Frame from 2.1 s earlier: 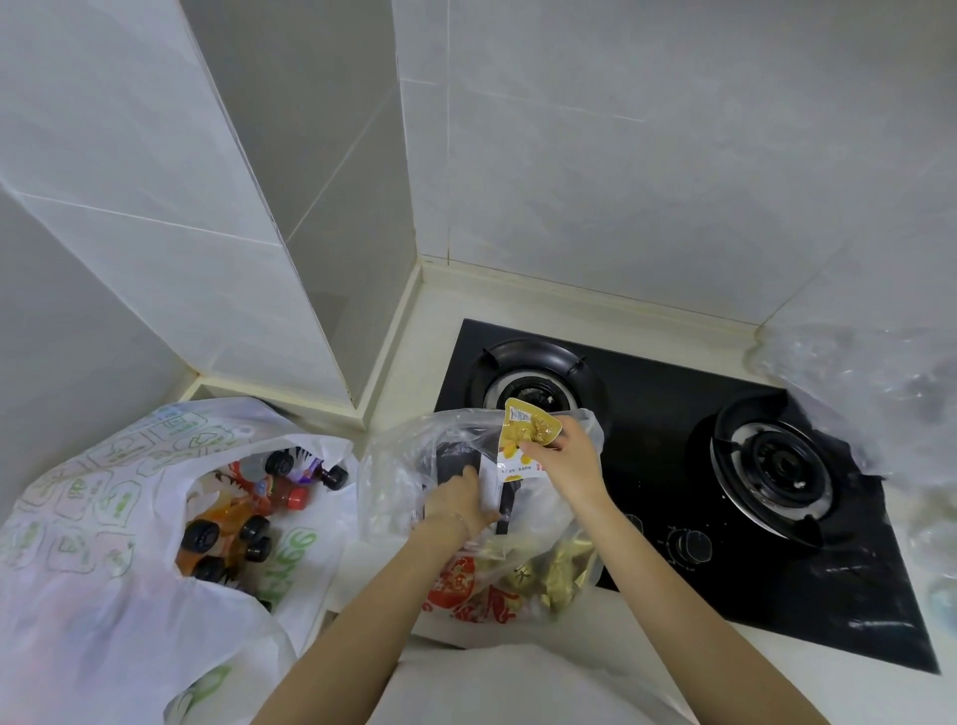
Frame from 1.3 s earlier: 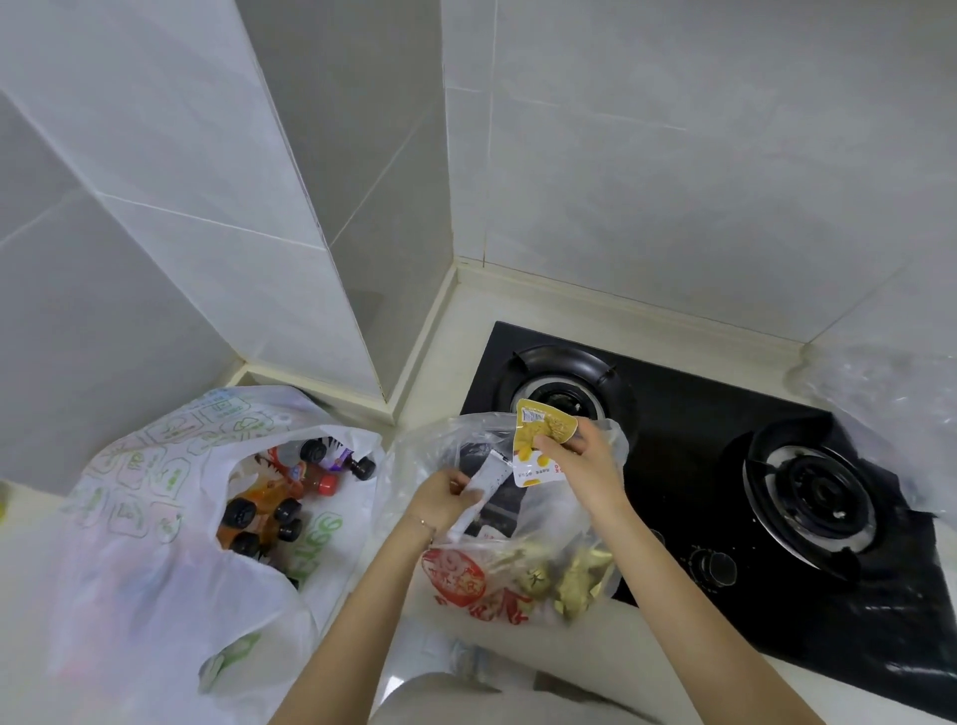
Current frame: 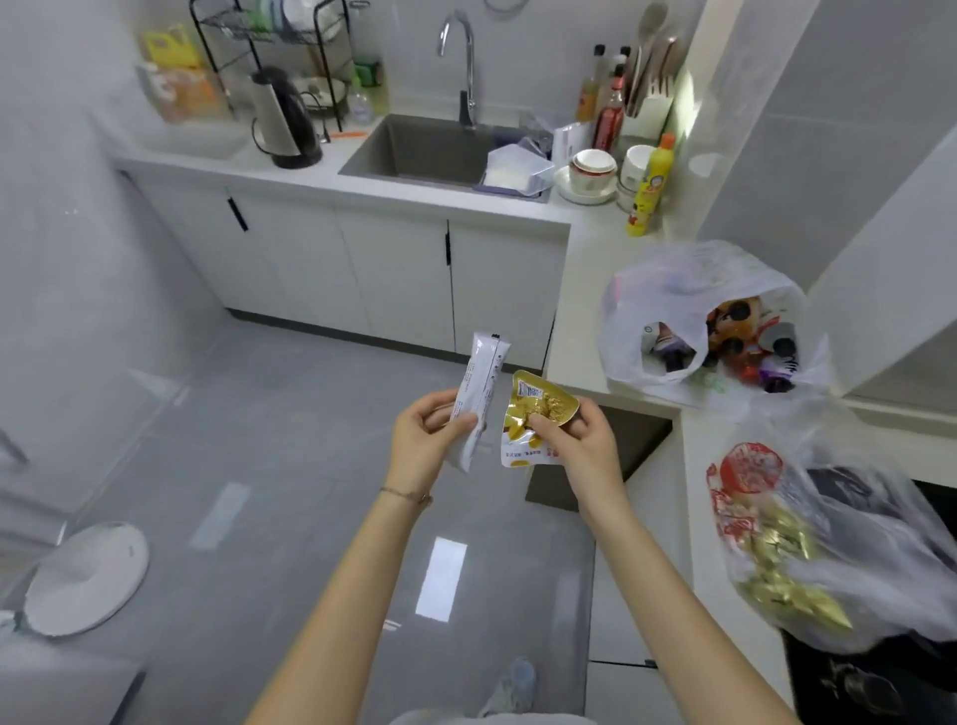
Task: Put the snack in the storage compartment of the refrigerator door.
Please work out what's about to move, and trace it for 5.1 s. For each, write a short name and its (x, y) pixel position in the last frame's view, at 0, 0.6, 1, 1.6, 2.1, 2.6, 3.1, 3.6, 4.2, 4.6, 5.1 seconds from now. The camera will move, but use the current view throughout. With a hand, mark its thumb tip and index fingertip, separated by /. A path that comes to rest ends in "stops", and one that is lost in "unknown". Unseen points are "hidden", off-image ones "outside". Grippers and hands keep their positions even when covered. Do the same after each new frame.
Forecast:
yellow and white snack pouch: (535, 420) (127, 613) outside hidden hidden hidden outside outside outside outside hidden
white stick snack packet: (476, 401) (99, 596) outside outside outside outside outside outside outside outside hidden
left hand: (476, 418)/(468, 397) (27, 671)/(15, 642) outside unknown
right hand: (533, 419)/(544, 403) (122, 618)/(149, 586) outside outside unknown

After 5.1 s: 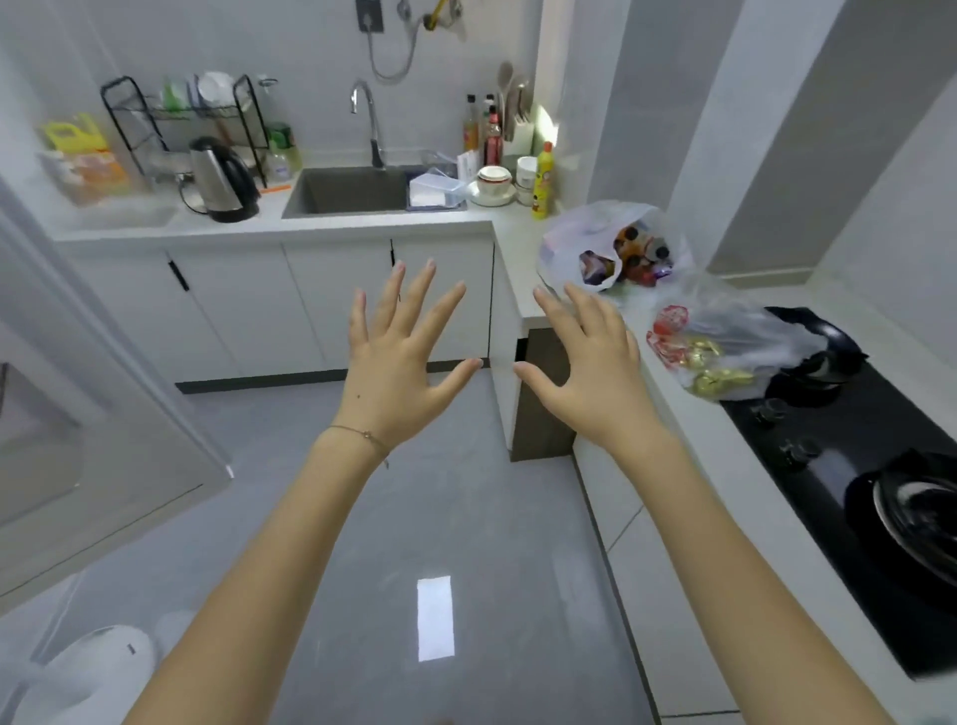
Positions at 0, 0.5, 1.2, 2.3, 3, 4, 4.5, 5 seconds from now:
white stick snack packet with crimped end: hidden hidden hidden hidden hidden (715, 294) (731, 289) (737, 288)
clear plastic bag with red print: (725, 344) (725, 344) (725, 344) (719, 329) (708, 329) (721, 308) stops
left hand: (477, 356)/(459, 284) (627, 302)/(624, 257) (704, 267)/(709, 248) (689, 323)/(717, 308) (665, 321)/(685, 298) (698, 304)/(709, 295) (714, 293)/(711, 297) (726, 290)/(733, 290)
right hand: (518, 357)/(540, 281) (666, 321)/(701, 274) (741, 283)/(772, 259) (712, 334)/(731, 315) (685, 325)/(705, 317) (711, 281)/(713, 289) (732, 280)/(742, 276) (734, 278)/(737, 285)

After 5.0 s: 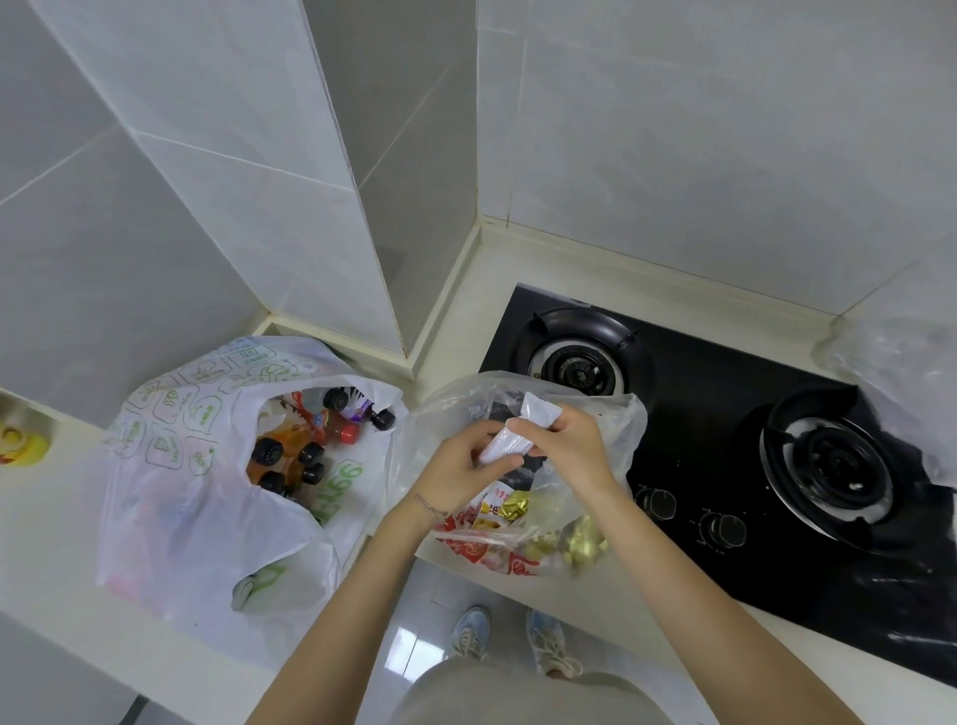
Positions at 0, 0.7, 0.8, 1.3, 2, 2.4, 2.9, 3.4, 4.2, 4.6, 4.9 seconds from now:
white stick snack packet with crimped end: (519, 428) (550, 415) (550, 415) (535, 416) (513, 403) (510, 408) (462, 415) (368, 715) hidden hidden hidden
white stick snack packet: (590, 435) (590, 435) (590, 435) (588, 438) (557, 411) (544, 422) (547, 417) (413, 632) hidden hidden hidden
left hand: (519, 456)/(517, 433) (539, 423)/(537, 412) (537, 422)/(537, 410) (553, 414)/(542, 414) (529, 387)/(529, 377) (544, 418)/(539, 401) (484, 394)/(481, 403) (366, 677)/(357, 685) unknown
right hand: (507, 423)/(517, 426) (599, 456)/(606, 408) (602, 459)/(614, 406) (589, 442)/(605, 415) (565, 371)/(575, 363) (547, 404)/(538, 407) (547, 415)/(537, 420) (409, 624)/(427, 623) unknown

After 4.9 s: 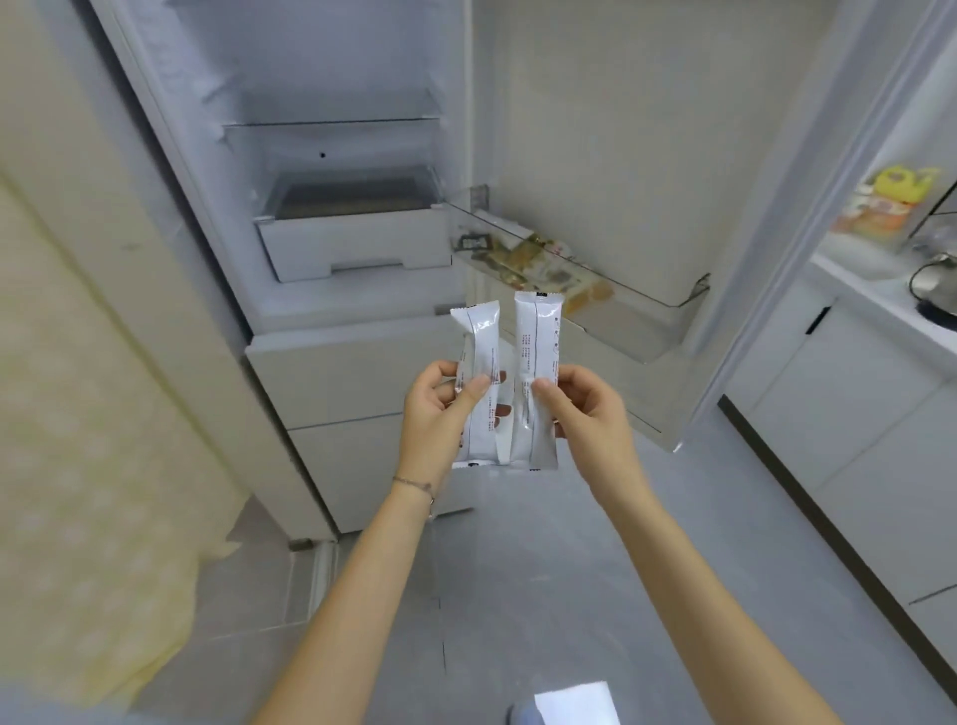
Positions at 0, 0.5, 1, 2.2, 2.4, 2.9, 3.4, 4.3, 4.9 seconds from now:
white stick snack packet with crimped end: (478, 383) (458, 180) (416, 68) (473, 154) (473, 158) (452, 149) (452, 149) hidden hidden
white stick snack packet: (535, 381) (525, 190) (534, 136) (584, 254) (579, 254) (572, 250) (572, 245) hidden hidden
left hand: (487, 378)/(477, 379) (469, 212)/(467, 202) (475, 129)/(478, 116) (531, 218)/(538, 210) (521, 208)/(530, 211) (521, 189)/(533, 184) (569, 224)/(593, 192) outside unknown
right hand: (539, 382)/(528, 382) (527, 192)/(518, 191) (542, 140)/(534, 139) (596, 266)/(595, 262) (593, 261)/(589, 256) (577, 240)/(566, 239) (605, 252)/(653, 214) unknown

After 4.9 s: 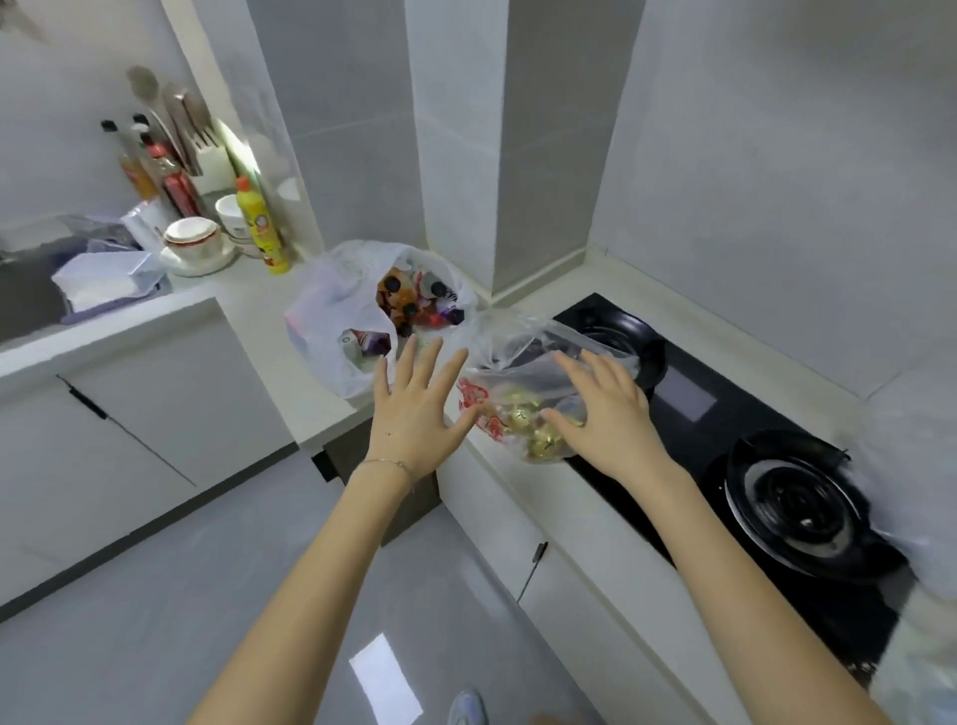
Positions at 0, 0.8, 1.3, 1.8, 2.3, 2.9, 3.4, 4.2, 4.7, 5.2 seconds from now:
gold foil wrapped snack: (517, 410) (517, 410) (517, 410) (529, 415) (542, 374) (598, 383) (610, 386) (549, 337) (501, 372) (303, 512)
small blue-topped snack packet: hidden hidden hidden (571, 396) (571, 396) (571, 396) (571, 395) (507, 326) (430, 368) (234, 585)
left hand: (481, 399)/(462, 347) (520, 340)/(515, 319) (510, 374)/(527, 367) (509, 391)/(512, 389) (526, 357)/(521, 350) (558, 406)/(564, 388) (567, 403)/(565, 397) (509, 332)/(502, 323) (431, 371)/(425, 369) (241, 576)/(226, 581)
right hand: (544, 406)/(559, 346) (544, 344)/(548, 323) (545, 378)/(545, 376) (562, 409)/(567, 400) (523, 374)/(545, 360) (579, 372)/(603, 368) (589, 373)/(613, 373) (528, 333)/(548, 324) (497, 379)/(505, 367) (302, 538)/(302, 508)

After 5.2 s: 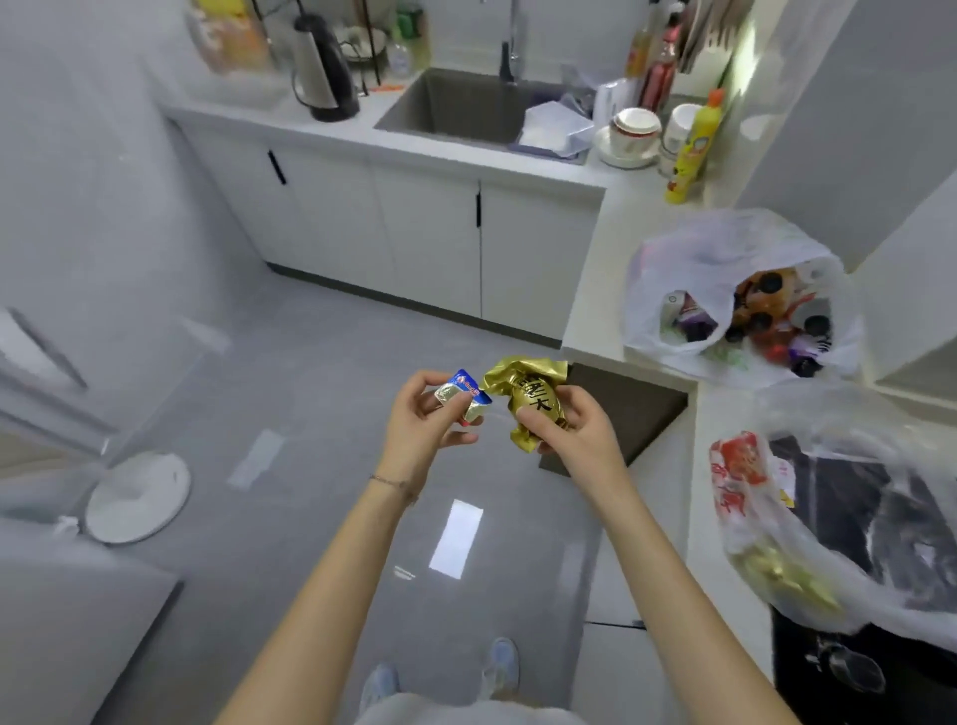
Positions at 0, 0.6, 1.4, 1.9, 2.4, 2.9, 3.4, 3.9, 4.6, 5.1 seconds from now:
gold foil wrapped snack: (531, 395) (128, 503) outside outside outside hidden hidden hidden hidden hidden
small blue-topped snack packet: (462, 395) outside hidden outside outside outside stops
left hand: (468, 393)/(459, 387) outside outside outside outside outside unknown
right hand: (517, 411)/(534, 392) (98, 533)/(155, 482) outside outside outside outside unknown

